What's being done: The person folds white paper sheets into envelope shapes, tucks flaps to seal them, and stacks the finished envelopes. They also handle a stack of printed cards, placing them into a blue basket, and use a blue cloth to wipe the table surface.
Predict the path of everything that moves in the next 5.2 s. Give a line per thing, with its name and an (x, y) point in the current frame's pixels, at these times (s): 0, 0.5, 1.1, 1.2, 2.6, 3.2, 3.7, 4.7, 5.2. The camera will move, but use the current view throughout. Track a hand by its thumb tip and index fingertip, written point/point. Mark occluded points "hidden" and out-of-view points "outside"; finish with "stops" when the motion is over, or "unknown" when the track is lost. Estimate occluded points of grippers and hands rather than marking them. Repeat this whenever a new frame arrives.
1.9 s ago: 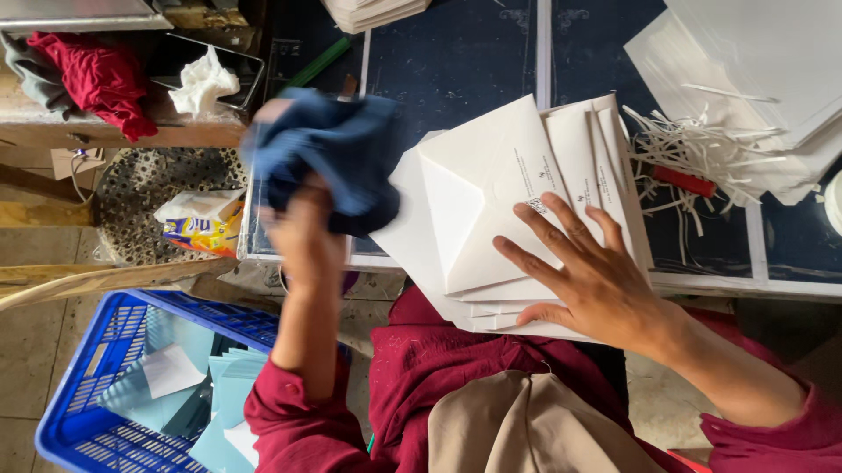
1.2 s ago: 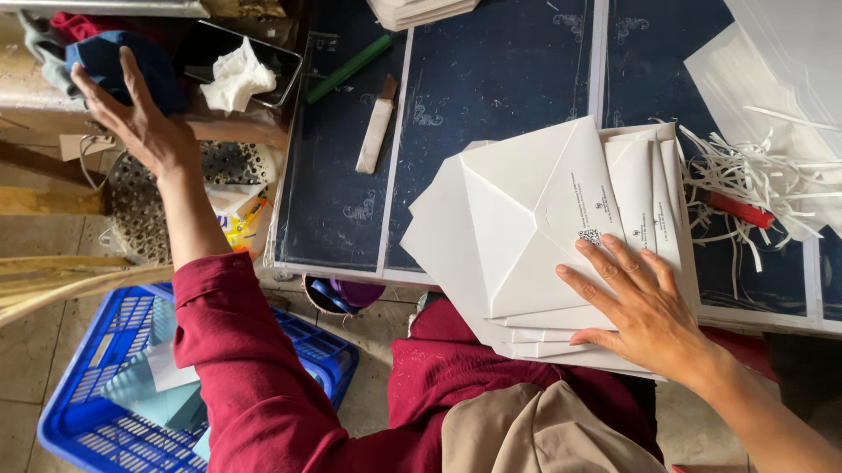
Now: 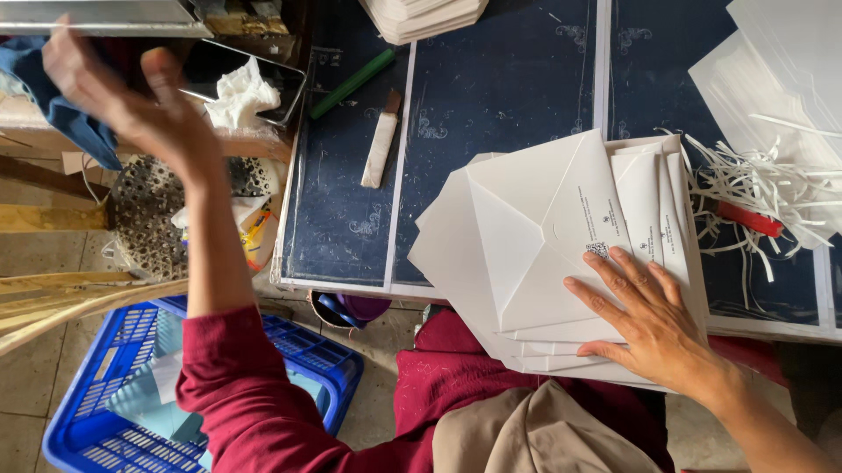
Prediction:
stack of folded printed envelopes: (555, 256) (555, 256) (583, 231) (580, 245) (565, 156) (577, 144) (533, 174) (548, 148) (541, 153)
left hand: (172, 77)/(61, 36) (576, 227)/(574, 155) (668, 255)/(643, 234) (638, 224)/(631, 180) (467, 171)/(500, 171) (503, 240)/(464, 153) (493, 214)/(461, 154) (521, 171)/(449, 103) (536, 195)/(506, 142)
right hand: (583, 358)/(570, 291) (575, 357)/(575, 294) (583, 352)/(596, 321) (588, 347)/(591, 323) (604, 242)/(678, 154) (628, 225)/(722, 164) (582, 230)/(641, 160) (591, 205)/(629, 209) (591, 193)/(652, 172)

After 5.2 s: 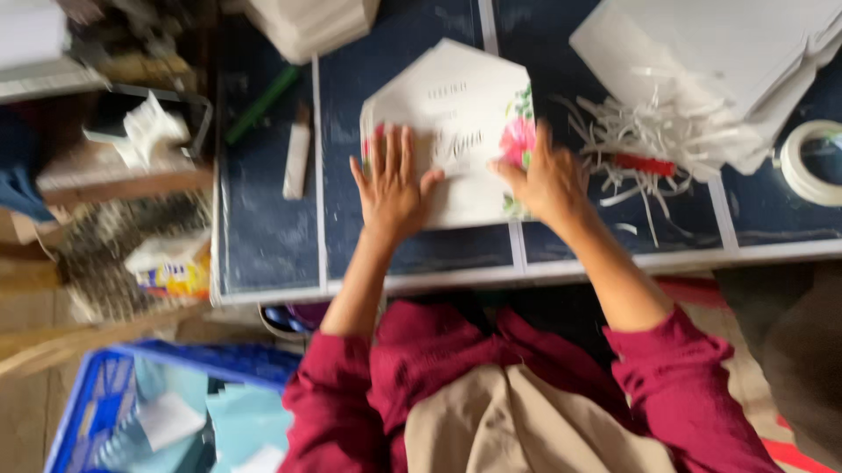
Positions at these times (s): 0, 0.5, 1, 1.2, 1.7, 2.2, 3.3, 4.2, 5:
stack of folded printed envelopes: (450, 138) (449, 124) (461, 133) (512, 114) (499, 149) (491, 157) (457, 177) (468, 133) (462, 145)
blue plastic basket: (178, 414) (178, 414) (178, 414) (178, 414) (178, 414) (178, 414) (178, 414) (178, 414) (175, 454)
left hand: (444, 177)/(409, 133) (435, 171)/(394, 128) (368, 140)/(400, 127) (424, 152)/(341, 66) (431, 219)/(370, 98) (421, 201)/(368, 127) (421, 219)/(378, 162) (298, 344)/(258, 327) (305, 418)/(311, 415)
right hand: (495, 167)/(546, 138) (450, 196)/(462, 137) (482, 203)/(504, 179) (540, 195)/(571, 175) (525, 246)/(552, 198) (516, 225)/(546, 181) (515, 213)/(546, 140) (530, 185)/(544, 181) (549, 166)/(560, 162)

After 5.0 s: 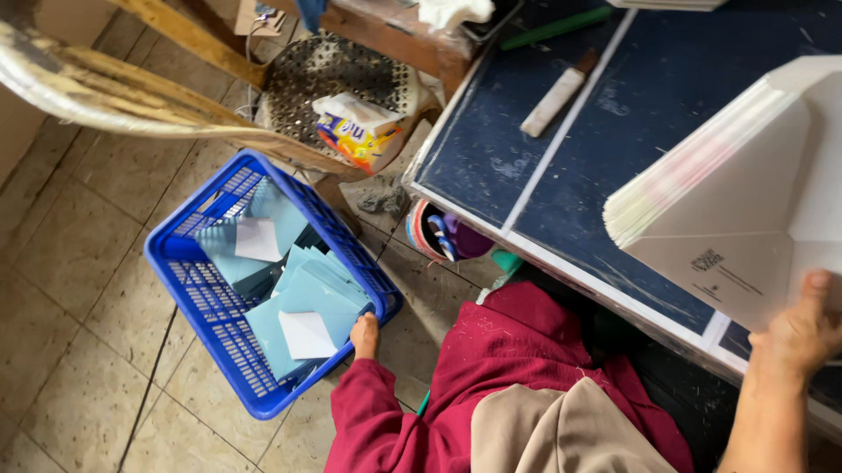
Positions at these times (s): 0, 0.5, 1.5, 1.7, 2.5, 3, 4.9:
stack of folded printed envelopes: (743, 197) (663, 186) (250, 297) (259, 312) (293, 312) (356, 296) (356, 296)
blue plastic basket: (270, 282) (265, 278) (315, 231) stops
left hand: (367, 323)/(371, 324) (405, 289)/(393, 285) (227, 322)/(223, 321) (234, 338)/(229, 340) (373, 299)/(364, 274) (399, 251)/(384, 242) unknown
right hand: (815, 273)/(819, 275) (755, 262)/(766, 254) (513, 307)/(532, 264) (522, 299)/(536, 265) (659, 275)/(673, 262) outside outside

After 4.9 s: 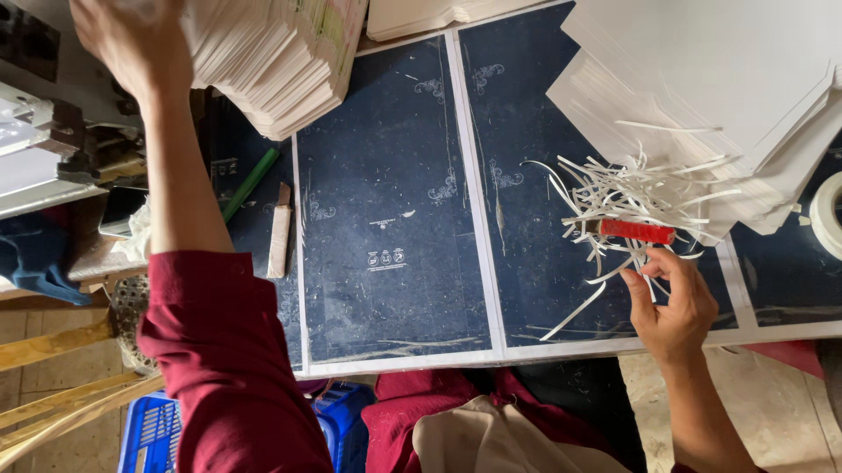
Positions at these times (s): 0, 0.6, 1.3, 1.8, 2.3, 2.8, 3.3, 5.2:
stack of unfolded envelope blanks: (243, 29) (201, 42) (181, 35) (236, 78) (327, 31) (453, 141) (422, 139) (440, 195)
right hand: (628, 276)/(650, 261) (624, 272)/(645, 259) (621, 276)/(648, 261) (322, 113)/(295, 73) outside (559, 196)/(611, 166) (478, 149)/(513, 137) outside

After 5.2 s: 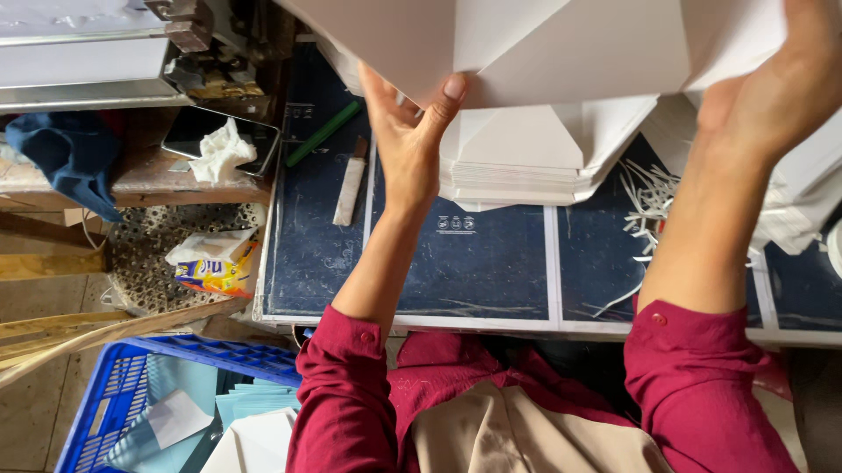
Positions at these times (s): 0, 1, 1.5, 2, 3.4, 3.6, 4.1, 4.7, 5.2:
stack of unfolded envelope blanks: (526, 158) (526, 158) (526, 158) (526, 158) (526, 158) (526, 158) (526, 158) (526, 158) (470, 174)
stack of unfolded envelope blanks: (553, 39) (531, 125) stops
single white envelope blank: hidden hidden hidden hidden (526, 219) (520, 262) (504, 270) (521, 310) (527, 310)
blade with white wrapped handle: (350, 185) (350, 185) (327, 208) (286, 348) hidden hidden hidden hidden hidden
red cutter: hidden (679, 227) (692, 221) hidden hidden hidden hidden (611, 266) (620, 278)
left hand: (459, 88)/(388, 34) (545, 175)/(537, 118) (312, 252)/(312, 249) (269, 366)/(273, 359) (503, 303)/(539, 258) (539, 358)/(544, 302) (522, 346)/(560, 308) (565, 216)/(584, 155) (531, 215)/(579, 178)
right hand: outside (686, 254)/(685, 230) (699, 233)/(702, 223) unknown

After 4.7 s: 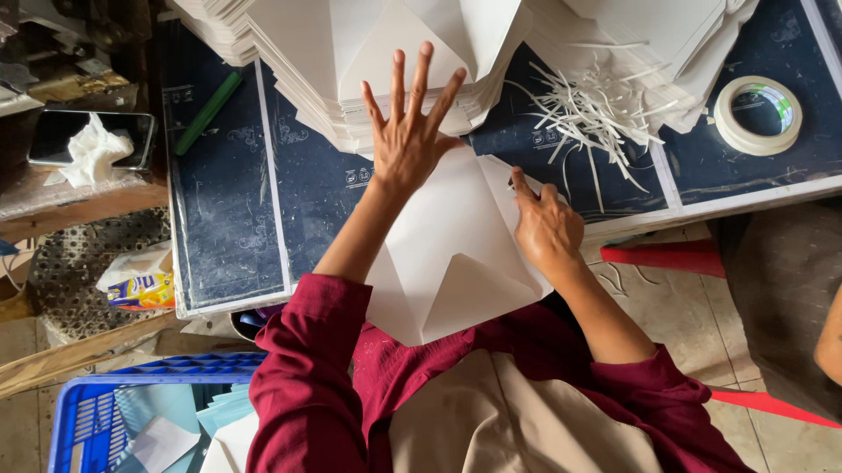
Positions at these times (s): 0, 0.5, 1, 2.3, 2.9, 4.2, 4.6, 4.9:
stack of unfolded envelope blanks: (362, 129) (368, 120) (379, 106) (399, 111) stops
stack of unfolded envelope blanks: (392, 46) (396, 50) (404, 36) (408, 56) (408, 56) (408, 56) (408, 56) (400, 46)
single white envelope blank: (447, 250) (453, 249) (456, 247) (432, 200) (440, 200) (441, 210) (434, 209) (435, 207)
red cutter: (518, 185) (530, 197) (529, 194) (521, 156) (552, 239) (511, 170) hidden hidden
left hand: (460, 145)/(457, 76) (435, 155)/(461, 103) (452, 129)/(485, 79) (476, 230)/(463, 174) (477, 231)/(465, 175) (435, 117)/(430, 74) (324, 132)/(277, 114) (322, 120)/(322, 108)
right hand: (519, 208)/(516, 178) (537, 223)/(532, 189) (538, 223)/(534, 190) (524, 171)/(527, 134) (562, 260)/(533, 241) (516, 198)/(500, 161) stops

